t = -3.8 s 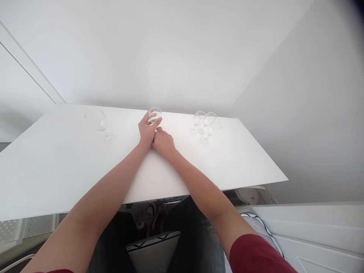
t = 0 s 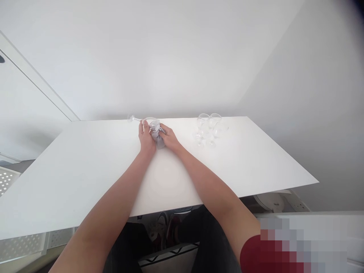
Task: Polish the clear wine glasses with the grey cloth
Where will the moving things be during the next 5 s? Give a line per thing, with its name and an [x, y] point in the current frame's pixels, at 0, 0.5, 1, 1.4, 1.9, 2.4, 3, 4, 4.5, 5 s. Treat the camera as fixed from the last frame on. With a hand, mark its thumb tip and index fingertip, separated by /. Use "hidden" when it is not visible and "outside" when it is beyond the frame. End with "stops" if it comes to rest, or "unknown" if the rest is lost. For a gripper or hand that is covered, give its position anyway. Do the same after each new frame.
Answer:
grey cloth: [158, 133] [153, 134] [160, 135] [158, 131] [160, 135] [163, 135] [163, 138] [168, 125] [170, 119] [173, 122]
clear wine glass: [148, 124] [140, 125] [150, 122] [152, 123] [150, 125] [155, 123] [154, 124] [172, 126] [166, 123] [169, 124]
left hand: [143, 120]/[146, 120] [139, 120]/[141, 120] [147, 119]/[149, 114] [148, 120]/[152, 117] [149, 120]/[153, 120] [153, 121]/[159, 121] [152, 121]/[158, 120] [173, 131]/[172, 131] [166, 127]/[166, 127] [168, 126]/[166, 127]

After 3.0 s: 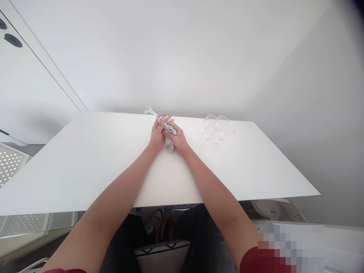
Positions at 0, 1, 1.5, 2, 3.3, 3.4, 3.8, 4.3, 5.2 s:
grey cloth: [169, 134] [175, 122] [178, 116] [181, 119] [180, 125] [183, 124] [177, 118] [177, 118] [172, 121]
clear wine glass: [162, 121] [180, 123] [174, 121] [177, 121] [182, 129] [182, 129] [177, 120] [177, 125] [169, 119]
left hand: [161, 117]/[166, 116] [180, 129]/[178, 129] [173, 124]/[173, 124] [176, 124]/[173, 124] [180, 134]/[178, 136] [181, 134]/[178, 136] [174, 124]/[174, 128] [174, 136]/[171, 140] [171, 124]/[167, 129]

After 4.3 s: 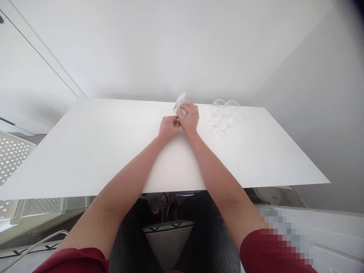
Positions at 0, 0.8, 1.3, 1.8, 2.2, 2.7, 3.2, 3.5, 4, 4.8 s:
grey cloth: [181, 104] [176, 107] [172, 113] [170, 119] [170, 119] [175, 114] [173, 115] [179, 110] [180, 114] [179, 114]
clear wine glass: [181, 111] [174, 105] [173, 103] [166, 107] [166, 107] [162, 107] [161, 103] [164, 104] [165, 104] [155, 105]
left hand: [178, 124]/[175, 127] [175, 111]/[171, 117] [167, 106]/[167, 113] [161, 100]/[166, 105] [163, 100]/[169, 103] [155, 98]/[163, 101] [160, 100]/[161, 96] [162, 100]/[163, 97] [158, 99]/[166, 99] [146, 102]/[155, 100]
right hand: [179, 109]/[177, 111] [178, 102]/[175, 112] [167, 112]/[167, 118] [168, 113]/[170, 116] [166, 115]/[170, 121] [173, 109]/[174, 116] [172, 108]/[173, 112] [178, 105]/[178, 110] [183, 104]/[180, 112] [179, 108]/[176, 113]

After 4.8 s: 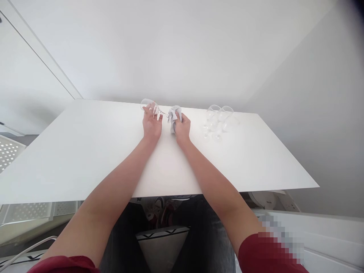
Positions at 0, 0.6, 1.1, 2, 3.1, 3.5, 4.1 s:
grey cloth: [175, 118] [165, 130] [185, 141] [224, 164] [197, 154] [185, 133] [185, 146]
clear wine glass: [152, 108] [160, 111] [168, 114] [241, 148] [237, 138] stops
left hand: [143, 105]/[152, 104] [165, 108]/[160, 100] [176, 116]/[168, 106] [164, 107]/[157, 124] [172, 113]/[162, 125] [164, 112]/[157, 124] [177, 135]/[163, 134]
right hand: [176, 112]/[173, 117] [164, 132]/[159, 128] [164, 135]/[161, 123] [226, 163]/[221, 155] [194, 153]/[194, 157] [180, 123]/[182, 125] [174, 140]/[180, 143]

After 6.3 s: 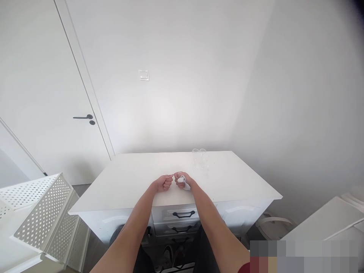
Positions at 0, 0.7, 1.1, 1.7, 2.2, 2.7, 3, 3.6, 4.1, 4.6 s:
grey cloth: [184, 182] [181, 182] [180, 181] [190, 194] [209, 187] [209, 184] [208, 182] [198, 182] [175, 182] [143, 185]
clear wine glass: [196, 160] [196, 160] [196, 160] [196, 160] [196, 160] [196, 158] [195, 159] [188, 163] [154, 167] [131, 169]
clear wine glass: [209, 165] [209, 165] [209, 165] [209, 165] [209, 165] [209, 165] [208, 165] [199, 164] [175, 165] [141, 166]
clear wine glass: [195, 154] [195, 154] [195, 154] [195, 154] [195, 154] [196, 153] [195, 154] [188, 157] [155, 161] [132, 161]
clear wine glass: [206, 160] [206, 160] [206, 160] [206, 160] [206, 160] [206, 160] [205, 159] [196, 159] [175, 159] [142, 161]
left hand: [174, 175]/[164, 179] [175, 176]/[168, 180] [175, 175]/[169, 180] [178, 171]/[176, 178] [191, 168]/[190, 163] [194, 168]/[194, 166] [192, 168]/[194, 166] [186, 173]/[188, 170] [153, 176]/[157, 172] [131, 179]/[137, 173]
right hand: [172, 174]/[169, 175] [175, 177]/[176, 176] [175, 176]/[176, 176] [192, 190]/[190, 191] [207, 177]/[208, 173] [205, 174]/[203, 175] [206, 174]/[203, 175] [197, 174]/[194, 169] [172, 175]/[170, 171] [144, 177]/[143, 173]

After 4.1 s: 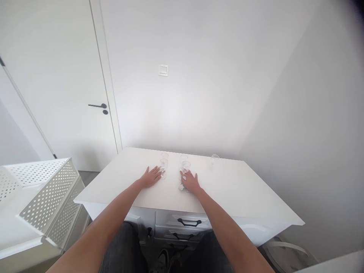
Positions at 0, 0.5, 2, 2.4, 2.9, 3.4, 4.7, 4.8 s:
grey cloth: [182, 185] [149, 183] [207, 175] [182, 189] [156, 185] [154, 182] [183, 172] [182, 173]
clear wine glass: [163, 166] [140, 165] stops
clear wine glass: [185, 167] [151, 163] [148, 165] stops
clear wine glass: [164, 159] [141, 157] stops
clear wine glass: [185, 161] [151, 157] stops
clear wine glass: [214, 161] [214, 161] [214, 160] [185, 165] [159, 161] stops
left hand: [161, 176]/[164, 171] [138, 175]/[144, 169] [122, 180]/[123, 178] [123, 179]/[123, 178] [123, 179]/[123, 178] [122, 179]/[122, 177] [119, 179]/[121, 176] [124, 179]/[129, 176]
right hand: [180, 177]/[178, 172] [151, 175]/[150, 171] [209, 173]/[207, 168] [184, 183]/[180, 175] [158, 179]/[155, 172] [156, 177]/[153, 170] [182, 170]/[183, 168] [183, 168]/[183, 171]

